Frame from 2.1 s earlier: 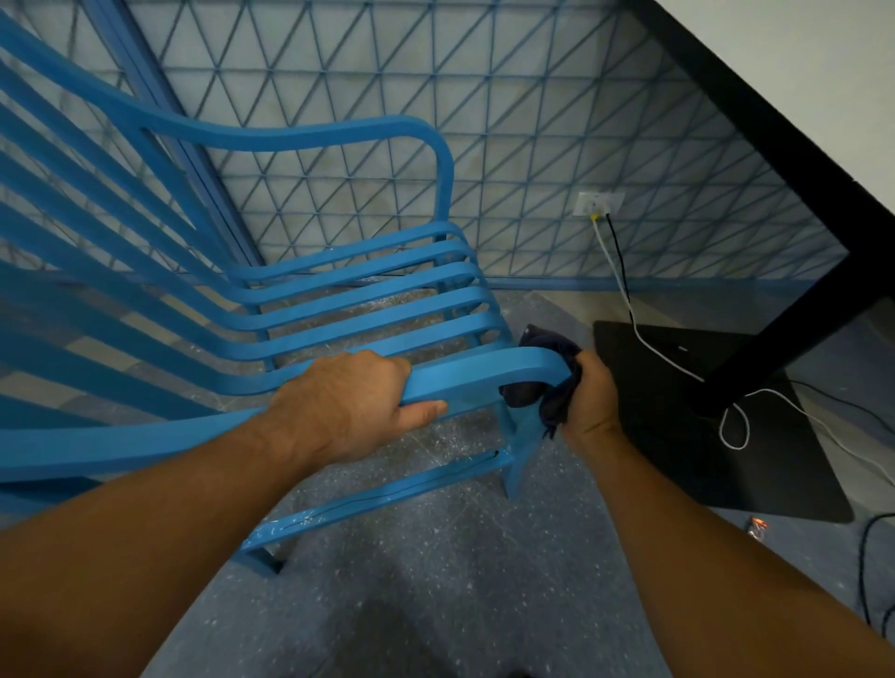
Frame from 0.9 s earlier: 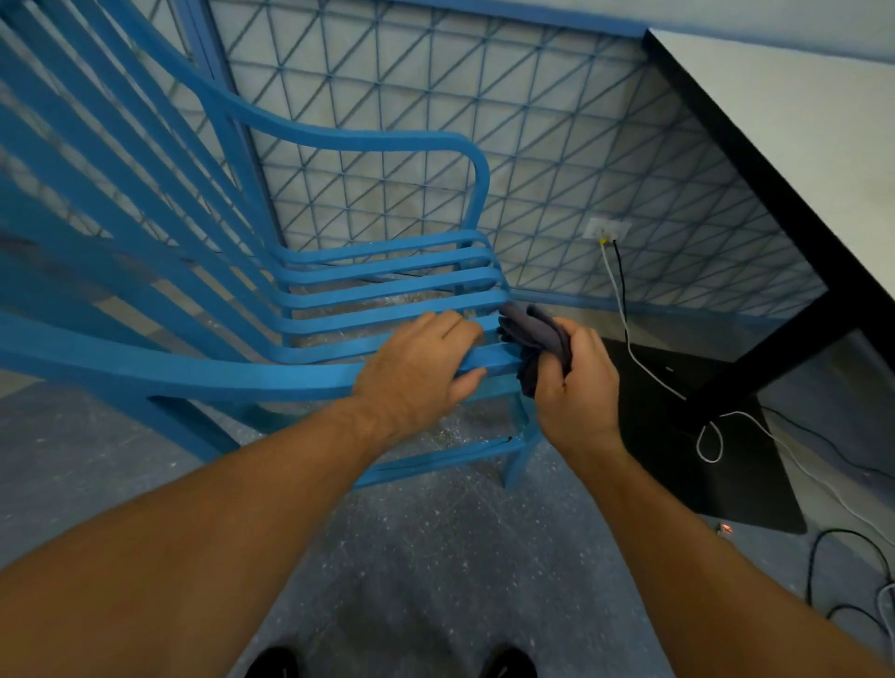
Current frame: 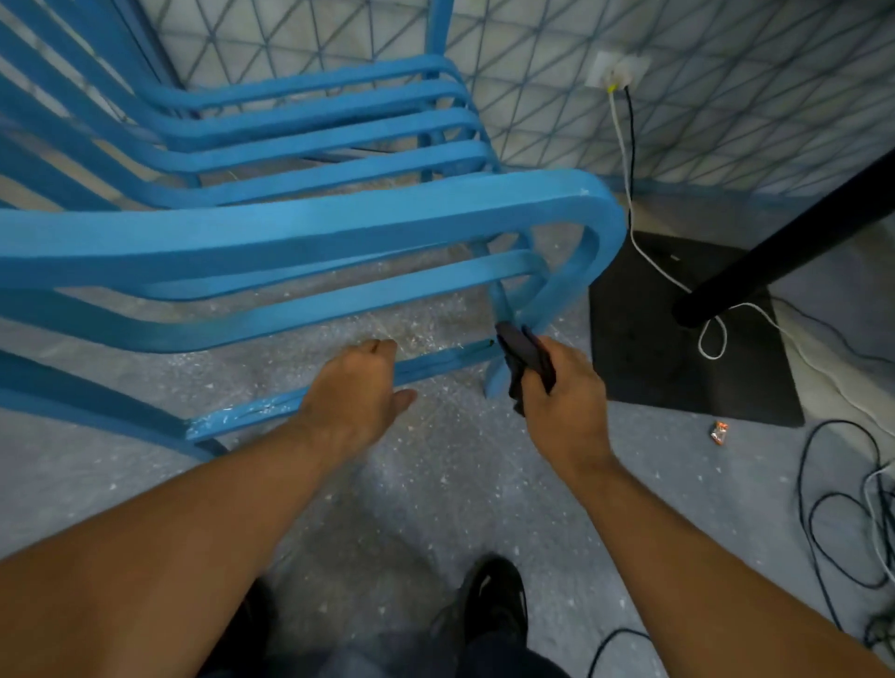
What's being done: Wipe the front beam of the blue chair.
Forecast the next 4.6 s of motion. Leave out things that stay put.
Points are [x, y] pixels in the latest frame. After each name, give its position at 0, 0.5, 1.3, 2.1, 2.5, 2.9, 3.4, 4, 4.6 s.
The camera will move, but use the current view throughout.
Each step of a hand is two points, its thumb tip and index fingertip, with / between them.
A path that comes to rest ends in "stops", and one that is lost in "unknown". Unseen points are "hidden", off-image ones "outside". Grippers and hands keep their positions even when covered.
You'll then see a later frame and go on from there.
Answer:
dark cleaning cloth: [524, 361] [480, 346] [484, 350] [475, 337] [477, 340] [475, 343] [472, 349] [428, 364] [422, 361]
left hand: [418, 387]/[393, 346] [403, 370]/[388, 364] [404, 369]/[391, 362] [404, 370]/[395, 364] [404, 371]/[394, 365] [406, 369]/[394, 366] [408, 369]/[396, 365] [407, 372]/[391, 367] [405, 376]/[384, 370]
right hand: [524, 367]/[521, 341] [489, 353]/[488, 331] [480, 356]/[490, 345] [483, 358]/[478, 329] [491, 360]/[472, 331] [479, 343]/[469, 332] [471, 336]/[472, 340] [432, 352]/[425, 342] [421, 353]/[418, 347]

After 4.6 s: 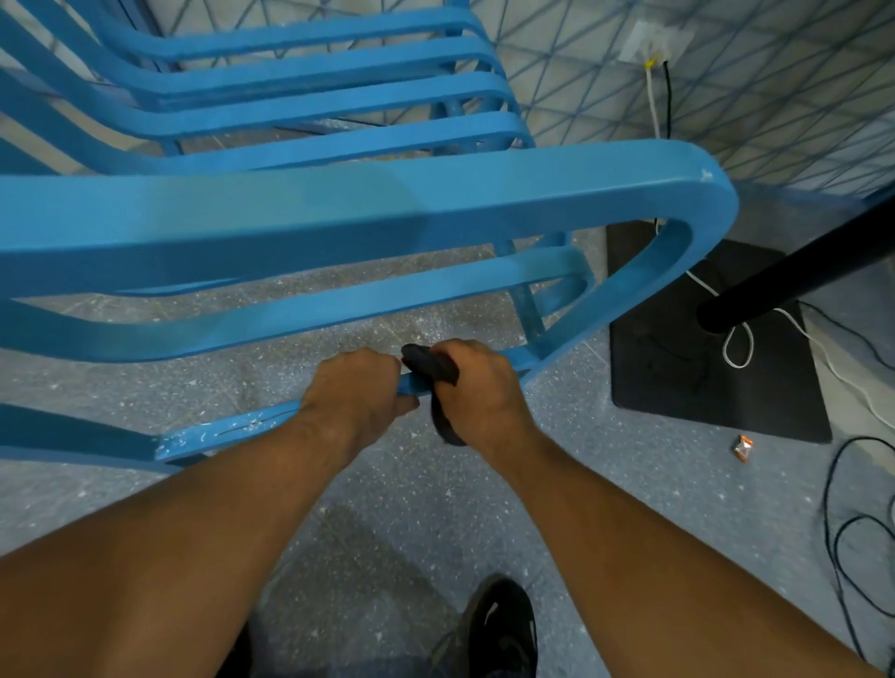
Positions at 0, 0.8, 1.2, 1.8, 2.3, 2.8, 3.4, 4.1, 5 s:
dark cleaning cloth: [436, 375] [474, 365] [456, 372] [426, 359] [415, 378] [414, 383] [409, 380] [338, 396] [376, 389]
left hand: [416, 390]/[391, 381] [369, 402]/[345, 393] [371, 402]/[346, 391] [371, 401]/[347, 390] [374, 401]/[350, 388] [373, 401]/[347, 388] [374, 400]/[348, 386] [286, 429]/[274, 404] [266, 424]/[258, 413]
right hand: [436, 366]/[433, 358] [474, 358]/[471, 350] [450, 363]/[446, 356] [424, 376]/[431, 350] [401, 340]/[427, 362] [413, 390]/[412, 364] [398, 381]/[408, 374] [325, 391]/[350, 390] [369, 388]/[372, 380]

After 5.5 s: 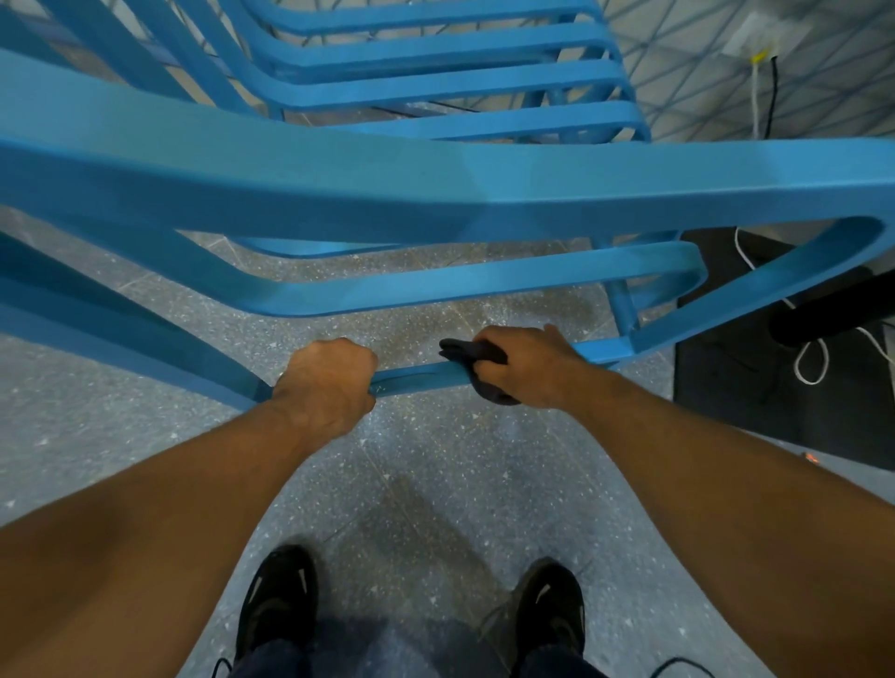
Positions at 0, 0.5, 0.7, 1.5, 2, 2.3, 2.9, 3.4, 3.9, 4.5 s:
dark cleaning cloth: [481, 363] [483, 364] [450, 366] [384, 380] [322, 382] [349, 386] [378, 384] [423, 382] [422, 382] [344, 388]
left hand: [372, 389]/[364, 377] [375, 390]/[365, 376] [374, 391]/[363, 377] [374, 419]/[344, 338] [313, 455]/[288, 389] [336, 401]/[334, 358] [410, 376]/[389, 366] [429, 354]/[410, 372] [431, 366]/[420, 377] [385, 383]/[374, 368]
right hand: [474, 360]/[476, 357] [479, 358]/[479, 358] [444, 363]/[457, 366] [397, 386]/[406, 354] [327, 392]/[351, 381] [365, 408]/[344, 339] [476, 353]/[472, 374] [477, 349]/[467, 365] [470, 357]/[459, 372] [470, 358]/[458, 367]

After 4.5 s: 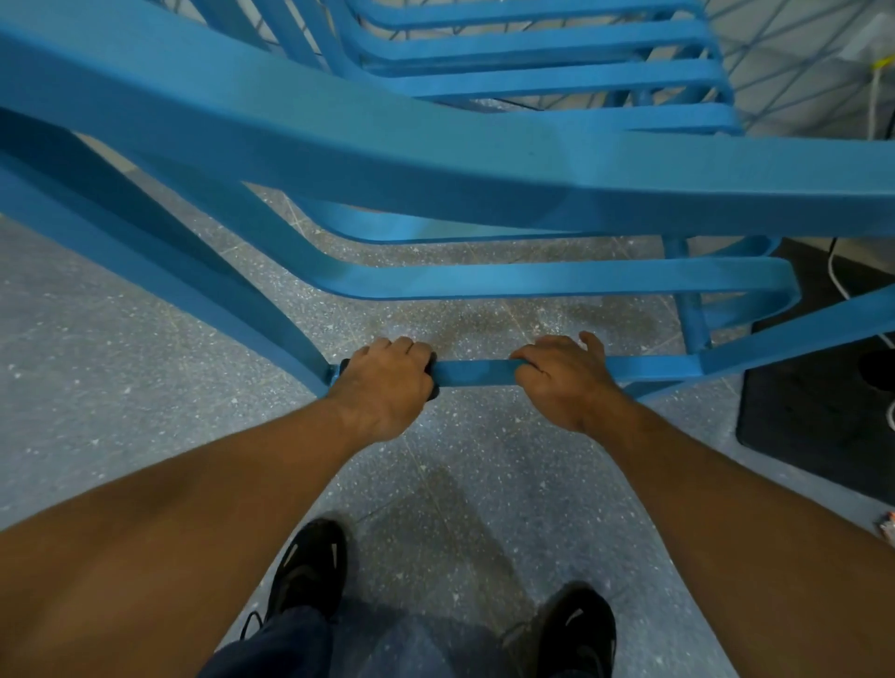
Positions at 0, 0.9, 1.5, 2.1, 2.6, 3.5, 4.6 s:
dark cleaning cloth: [397, 373] [372, 363] [374, 352] [355, 355] [365, 350] [391, 385] [392, 370]
left hand: [437, 373]/[427, 358] [406, 372]/[409, 355] [413, 386]/[393, 359] [398, 379]/[385, 366] [419, 364]/[391, 362] [446, 345]/[413, 378] [483, 351]/[422, 378]

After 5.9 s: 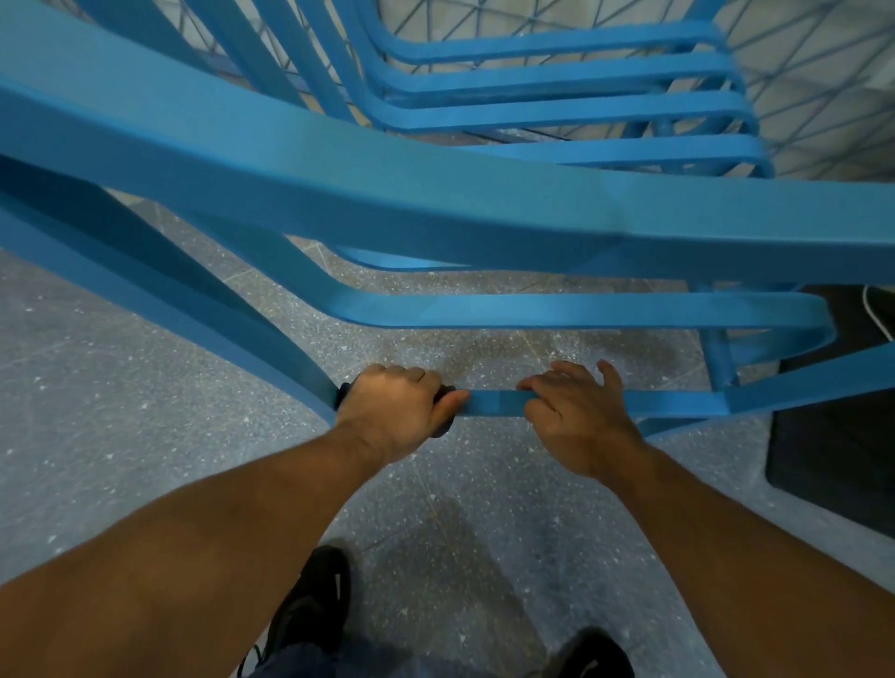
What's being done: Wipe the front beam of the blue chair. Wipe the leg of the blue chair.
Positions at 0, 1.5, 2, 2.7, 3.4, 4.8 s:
dark cleaning cloth: [406, 404] [102, 245] [372, 298] [384, 404] [253, 190] [410, 414]
left hand: [461, 389]/[425, 399] outside/[59, 77] [307, 276]/[392, 265] [367, 357]/[401, 332] [200, 141]/outside [395, 384]/[420, 360]

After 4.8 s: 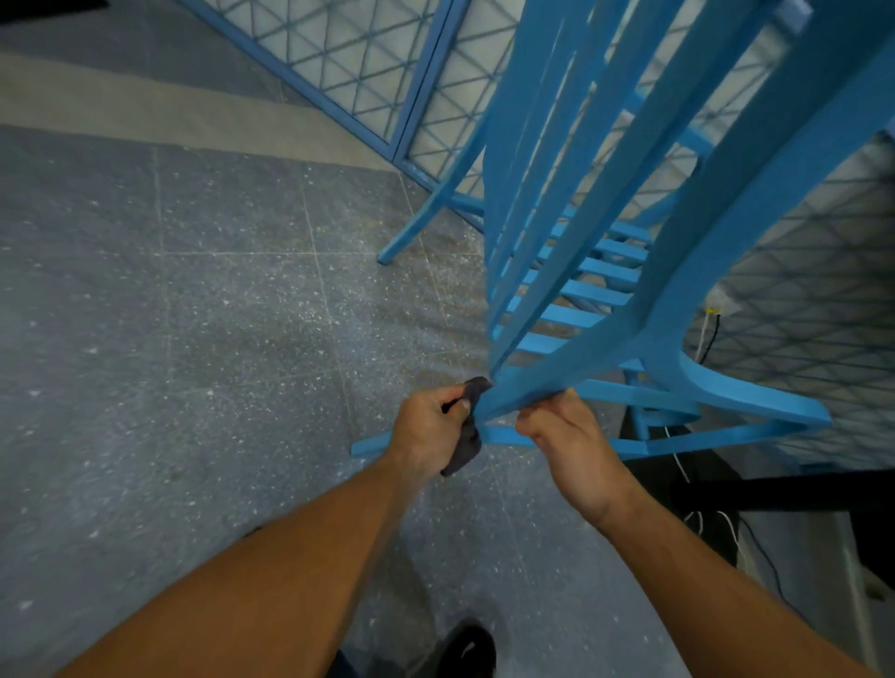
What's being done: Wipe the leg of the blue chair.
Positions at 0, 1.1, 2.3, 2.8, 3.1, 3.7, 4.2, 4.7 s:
dark cleaning cloth: [468, 424] [467, 410] [425, 423] [409, 431] [434, 424] [421, 427] [408, 430] [427, 421]
left hand: [465, 402]/[481, 391] [474, 395]/[487, 383] [428, 415]/[441, 412] [404, 420]/[416, 416] [428, 419]/[446, 413] [418, 421]/[433, 413] [407, 426]/[419, 417] [420, 423]/[435, 410]
right hand: [517, 422]/[509, 412] [476, 434]/[461, 427] [471, 432]/[457, 424] [471, 435]/[468, 431] [469, 441]/[458, 415] [469, 438]/[465, 400] [471, 439]/[468, 398] [467, 442]/[464, 405]

